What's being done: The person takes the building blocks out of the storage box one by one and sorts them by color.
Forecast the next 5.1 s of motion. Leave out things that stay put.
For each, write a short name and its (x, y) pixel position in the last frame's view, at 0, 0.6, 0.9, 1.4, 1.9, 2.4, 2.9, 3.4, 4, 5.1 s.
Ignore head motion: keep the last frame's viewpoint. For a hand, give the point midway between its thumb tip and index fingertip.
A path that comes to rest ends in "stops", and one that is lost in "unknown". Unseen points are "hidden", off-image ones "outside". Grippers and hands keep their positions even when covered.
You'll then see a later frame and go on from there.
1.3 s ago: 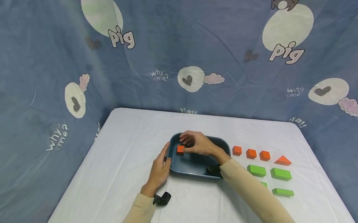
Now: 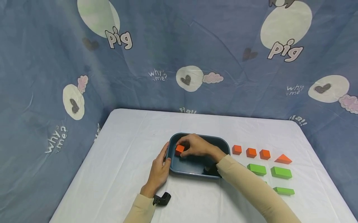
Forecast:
orange cube block: (180, 150) (190, 140) (198, 138) (220, 131) (250, 128) (269, 128) (289, 135) (300, 141) (302, 153) (301, 158)
right hand: (174, 150) (184, 141) (192, 137) (212, 132) (241, 129) (260, 129) (279, 135) (290, 141) (291, 152) (291, 156)

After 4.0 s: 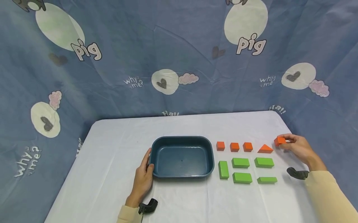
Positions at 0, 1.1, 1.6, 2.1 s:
left hand: (147, 155) (147, 155) (146, 154) (137, 152)
right hand: (271, 142) (271, 146) (268, 139) (254, 133)

